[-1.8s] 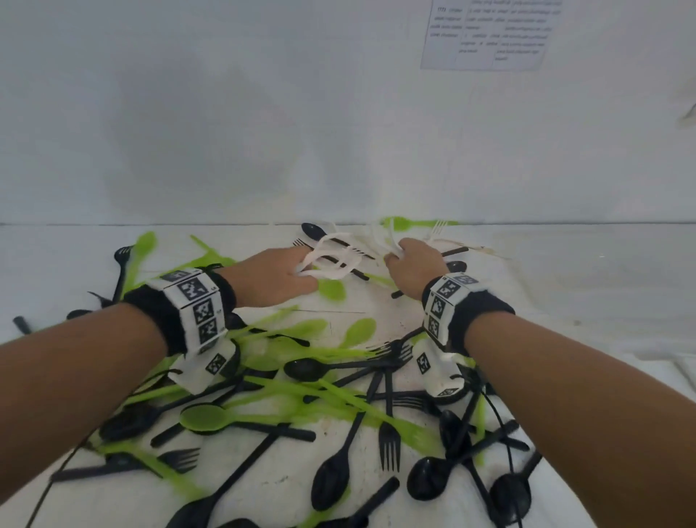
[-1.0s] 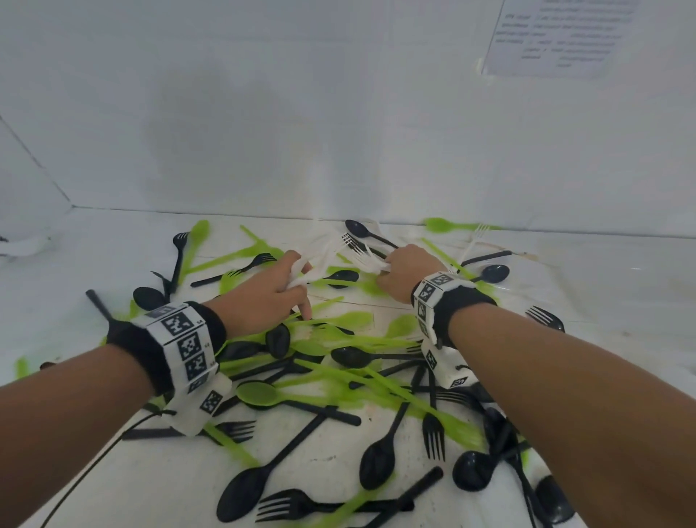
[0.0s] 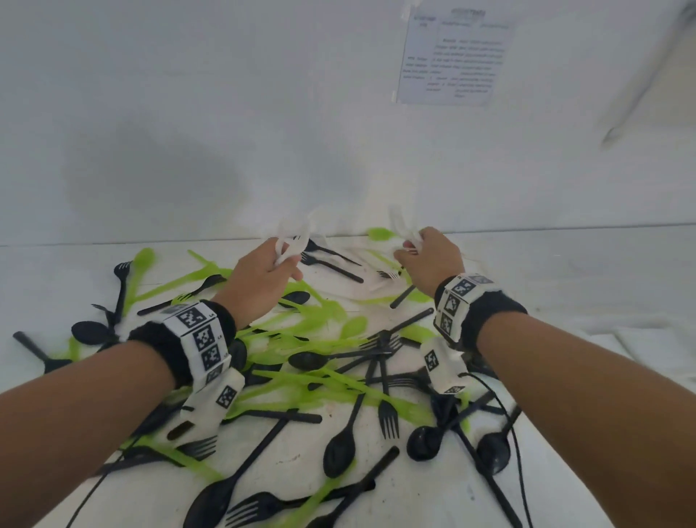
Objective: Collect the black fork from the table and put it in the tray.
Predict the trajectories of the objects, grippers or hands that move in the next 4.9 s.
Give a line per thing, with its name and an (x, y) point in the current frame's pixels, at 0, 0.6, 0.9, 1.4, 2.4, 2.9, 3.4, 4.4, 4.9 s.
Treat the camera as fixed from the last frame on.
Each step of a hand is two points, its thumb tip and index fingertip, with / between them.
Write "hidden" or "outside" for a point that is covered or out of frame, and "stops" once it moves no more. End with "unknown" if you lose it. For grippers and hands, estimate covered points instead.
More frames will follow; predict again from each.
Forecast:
bunch of white plastic forks: (294, 243) (396, 271) (421, 273) (437, 297) (407, 293) (406, 294) (400, 299) (395, 301) (390, 300)
left hand: (297, 250)/(297, 263) (408, 291)/(410, 290) (408, 292)/(412, 291) (397, 290)/(384, 297) (400, 290)/(403, 291) (396, 285)/(407, 289) (402, 293)/(407, 297) (393, 281)/(395, 294) (381, 281)/(386, 267)
right hand: (399, 249)/(409, 245) (437, 252)/(457, 252) (434, 263)/(428, 272) (448, 254)/(434, 268) (410, 263)/(398, 271) (413, 257)/(402, 266) (404, 264)/(391, 271) (400, 266)/(388, 276) (397, 269)/(385, 273)

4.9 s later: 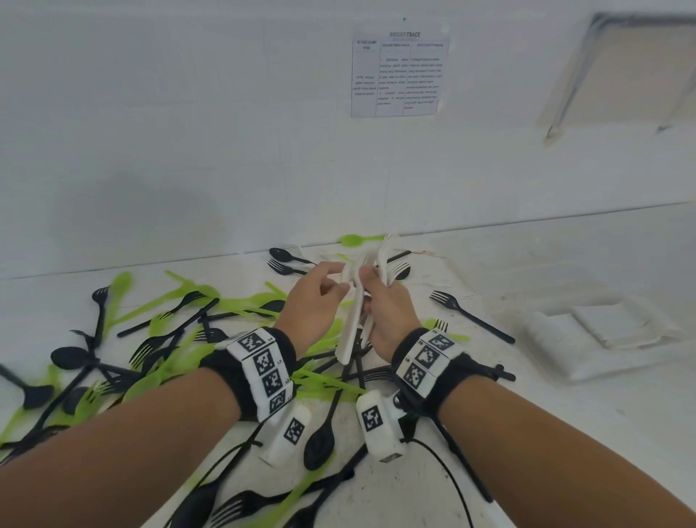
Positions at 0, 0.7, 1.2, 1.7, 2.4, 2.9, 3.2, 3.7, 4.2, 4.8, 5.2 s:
bunch of white plastic forks: (357, 298) (349, 297) (354, 284) (346, 283) (343, 288) (333, 290) (336, 288) (327, 293) (323, 295) (304, 300) (322, 299)
left hand: (346, 281)/(350, 268) (351, 293)/(341, 278) (343, 280)/(329, 274) (342, 274)/(340, 265) (343, 277)/(348, 268) (332, 275)/(334, 266) (336, 272)/(336, 261) (333, 270)/(331, 261) (326, 273)/(327, 277) (318, 272)/(325, 287) (325, 323)/(319, 315)
right hand: (360, 269)/(350, 274) (347, 267)/(334, 273) (367, 286)/(355, 263) (349, 285)/(329, 267) (348, 288)/(326, 272) (371, 271)/(374, 262) (342, 265)/(324, 262) (339, 256)/(315, 271) (334, 257)/(319, 271) (334, 269)/(325, 277) (343, 289)/(334, 274)

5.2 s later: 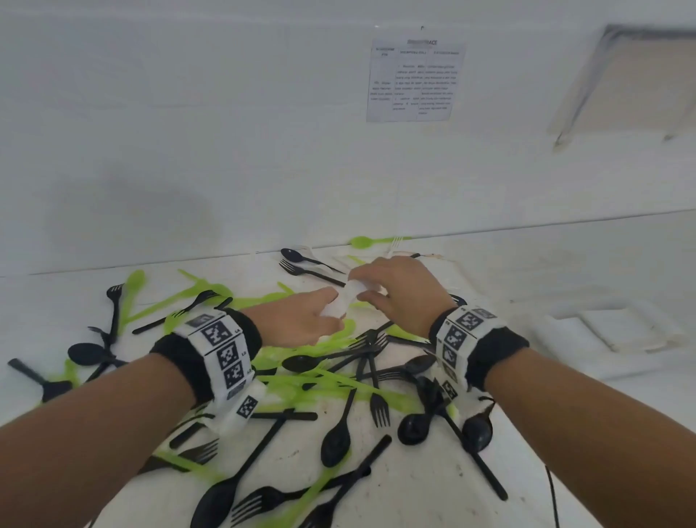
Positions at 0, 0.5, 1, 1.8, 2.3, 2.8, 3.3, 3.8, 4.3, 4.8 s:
bunch of white plastic forks: (344, 299) (478, 293) outside outside outside outside outside hidden hidden hidden
bunch of white plastic cutlery: hidden hidden hidden hidden hidden hidden hidden hidden (363, 282) (383, 278)
left hand: (343, 324)/(336, 316) (460, 310)/(455, 297) (644, 326)/(636, 322) (656, 350)/(658, 340) (662, 361)/(665, 363) (654, 344)/(656, 354) (637, 306)/(625, 302) (464, 297)/(430, 279) (357, 293)/(346, 288) (370, 292)/(369, 284)
right hand: (360, 290)/(351, 276) (498, 289)/(488, 272) (676, 320)/(659, 305) outside/(687, 333) outside/(678, 341) (694, 343)/outside (656, 289)/(650, 290) (479, 281)/(471, 268) (415, 280)/(408, 276) (432, 281)/(428, 286)

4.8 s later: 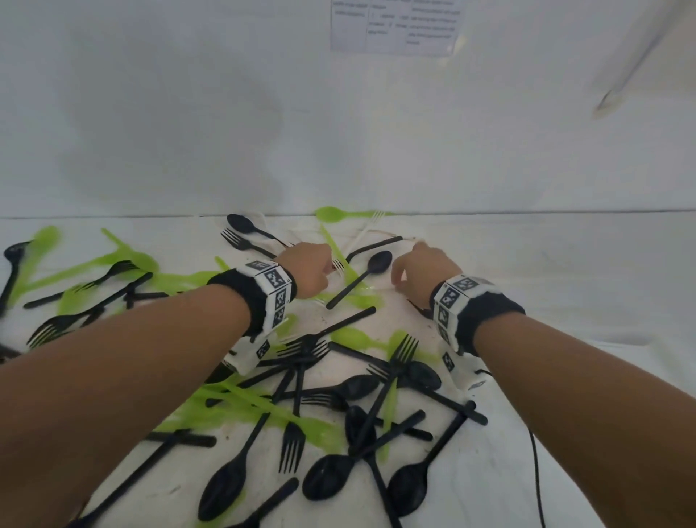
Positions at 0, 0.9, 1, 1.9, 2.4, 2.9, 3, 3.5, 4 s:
bunch of white plastic cutlery: (339, 266) (290, 286) (299, 287) (303, 260) (274, 246) (319, 213) (321, 211) (330, 223) (350, 229)
left hand: (321, 281)/(323, 270) (247, 285)/(254, 290) (268, 294)/(273, 289) (228, 302)/(223, 305) (216, 240)/(206, 255) (271, 244)/(268, 245) (273, 238)/(268, 238) (247, 230)/(242, 242) (280, 272)/(294, 260)
right hand: (400, 275)/(395, 279) (352, 244)/(342, 230) (352, 251)/(341, 250) (325, 244)/(332, 237) (309, 263)/(315, 264) (321, 216)/(322, 225) (319, 219)/(317, 227) (340, 238)/(337, 230) (358, 241)/(361, 245)

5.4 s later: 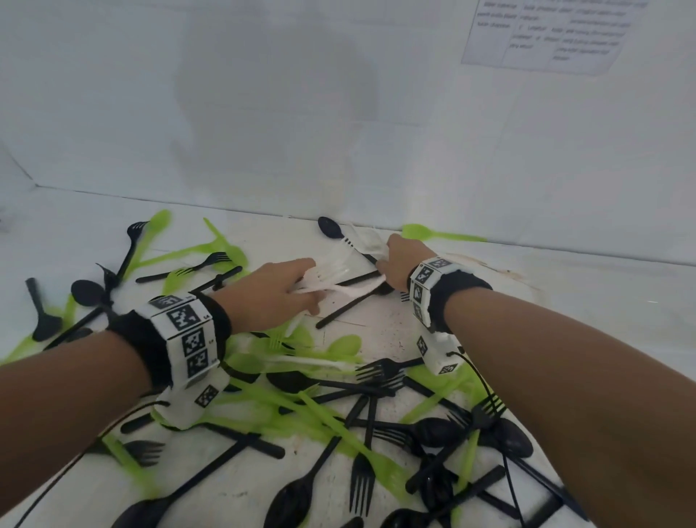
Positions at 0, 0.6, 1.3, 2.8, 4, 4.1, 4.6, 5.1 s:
bunch of white plastic cutlery: (353, 267) (356, 253) (314, 316) (325, 312) (350, 311) (372, 311) (348, 304) (324, 318)
left hand: (327, 292)/(318, 295) (325, 286)/(316, 285) (216, 304)/(219, 294) (296, 346)/(292, 352) (323, 352)/(314, 356) (325, 348)/(316, 338) (306, 295)/(313, 306) (308, 325)/(320, 331)
right hand: (382, 260)/(392, 255) (395, 243)/(405, 243) (316, 335)/(329, 344) (323, 316)/(324, 325) (340, 310)/(336, 315) (369, 308)/(365, 313) (320, 310)/(319, 303) (320, 305)/(314, 317)

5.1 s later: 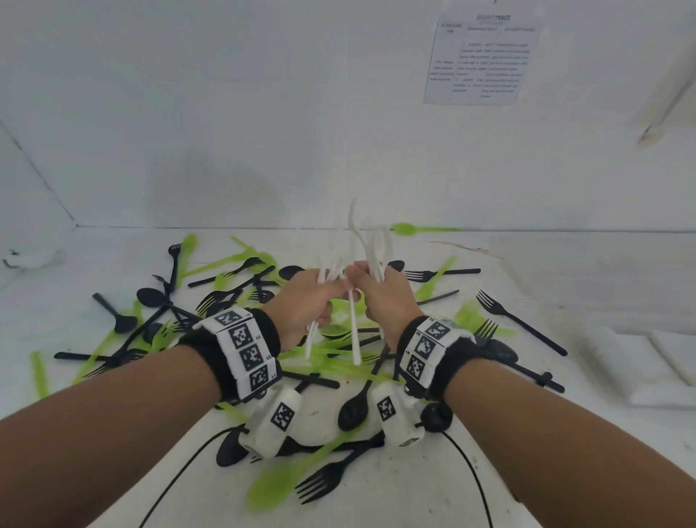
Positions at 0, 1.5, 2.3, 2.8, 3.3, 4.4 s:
bunch of white plastic cutlery: (359, 274) (369, 266) (374, 261) (380, 260) (352, 269) (352, 272)
left hand: (350, 278)/(357, 284) (331, 264)/(339, 272) (332, 269)/(343, 280) (309, 262)/(318, 263) (340, 276)/(359, 278) (352, 279)/(364, 274)
right hand: (355, 266)/(350, 277) (361, 256)/(349, 263) (370, 240)/(364, 252) (373, 243)/(371, 255) (351, 251)/(344, 261) (346, 247)/(334, 260)

